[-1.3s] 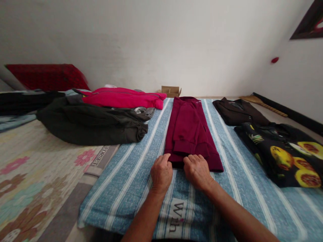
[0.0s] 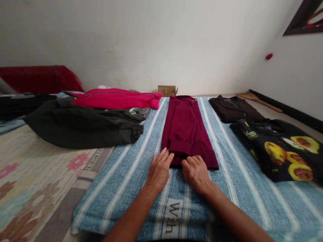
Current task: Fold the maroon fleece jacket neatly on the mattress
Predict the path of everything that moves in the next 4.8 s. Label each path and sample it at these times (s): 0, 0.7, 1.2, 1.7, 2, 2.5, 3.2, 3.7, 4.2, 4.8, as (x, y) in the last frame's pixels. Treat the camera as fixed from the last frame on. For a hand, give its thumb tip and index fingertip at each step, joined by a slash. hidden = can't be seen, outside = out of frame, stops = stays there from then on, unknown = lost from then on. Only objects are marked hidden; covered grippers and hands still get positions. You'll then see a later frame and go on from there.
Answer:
maroon fleece jacket: (187, 132) (186, 132) (186, 132) (186, 132) (186, 132) (186, 132) (185, 131) (185, 130) (185, 128) (184, 125)
left hand: (164, 163)/(174, 154) (165, 163)/(174, 156) (166, 167)/(174, 160) (175, 168)/(182, 164) (176, 167)/(180, 168) (176, 167)/(182, 161) (175, 160)/(181, 150) (176, 155)/(181, 153) (176, 150)/(181, 151) (177, 147)/(179, 151)
right hand: (184, 164)/(183, 167) (185, 168)/(181, 168) (213, 163)/(207, 160) (202, 173)/(195, 167) (197, 170)/(192, 163) (198, 166)/(191, 161) (199, 159)/(191, 155) (200, 166)/(193, 157) (196, 165)/(190, 154) (180, 151)/(182, 145)

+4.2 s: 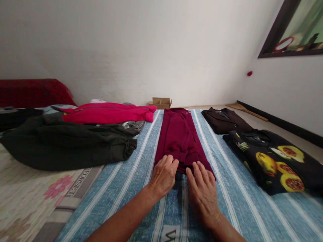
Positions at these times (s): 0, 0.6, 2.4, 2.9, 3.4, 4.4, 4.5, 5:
maroon fleece jacket: (181, 143) (180, 140) (191, 182) (189, 143) (181, 145) stops
left hand: (172, 167)/(177, 167) (173, 164)/(176, 167) (193, 164)/(199, 161) unknown
right hand: (194, 182)/(186, 170) (176, 167)/(179, 160) unknown

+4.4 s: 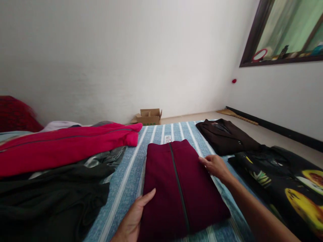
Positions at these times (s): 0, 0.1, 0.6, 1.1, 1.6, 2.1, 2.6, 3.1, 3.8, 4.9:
maroon fleece jacket: (181, 187) (180, 190) (183, 193) (183, 195) (184, 197) (183, 194) (178, 183) (179, 186) (179, 188) (181, 191)
left hand: (156, 192)/(162, 192) (160, 191)/(165, 191) (160, 197)/(162, 192) (160, 203)/(161, 200) (160, 221)/(159, 213) (182, 165)/(175, 154) unknown
right hand: (198, 158)/(202, 167) (198, 166)/(202, 176) (201, 175)/(204, 183) (203, 179)/(208, 187) (202, 179)/(206, 187) (200, 178)/(205, 187) (196, 168)/(199, 178) (190, 154)/(193, 158) (178, 164)/(179, 154) (185, 168)/(186, 169)

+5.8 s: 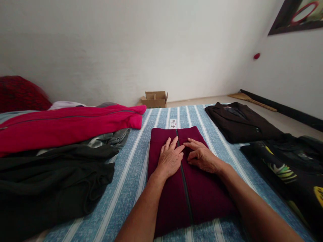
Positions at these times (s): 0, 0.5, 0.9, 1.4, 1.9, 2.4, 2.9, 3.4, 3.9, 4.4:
right hand: (190, 162)/(188, 165) (194, 149)/(197, 154) (218, 202)/(217, 207) unknown

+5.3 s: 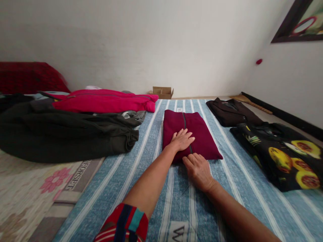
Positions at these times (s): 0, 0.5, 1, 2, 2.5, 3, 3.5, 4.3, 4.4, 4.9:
right hand: (186, 160)/(184, 162) (195, 179)/(196, 186) outside (200, 151)/(197, 146) (217, 149)/(215, 151) (215, 150)/(219, 158) (216, 153)/(220, 156) (216, 153)/(218, 155) stops

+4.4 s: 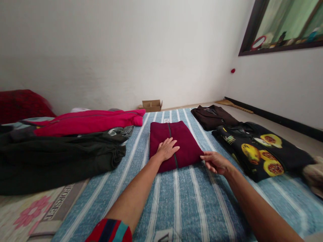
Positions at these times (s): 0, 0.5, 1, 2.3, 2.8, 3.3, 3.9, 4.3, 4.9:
right hand: (201, 158)/(203, 159) (200, 158)/(201, 158) (201, 157)/(206, 160) (173, 158)/(177, 148) (173, 158)/(177, 149) stops

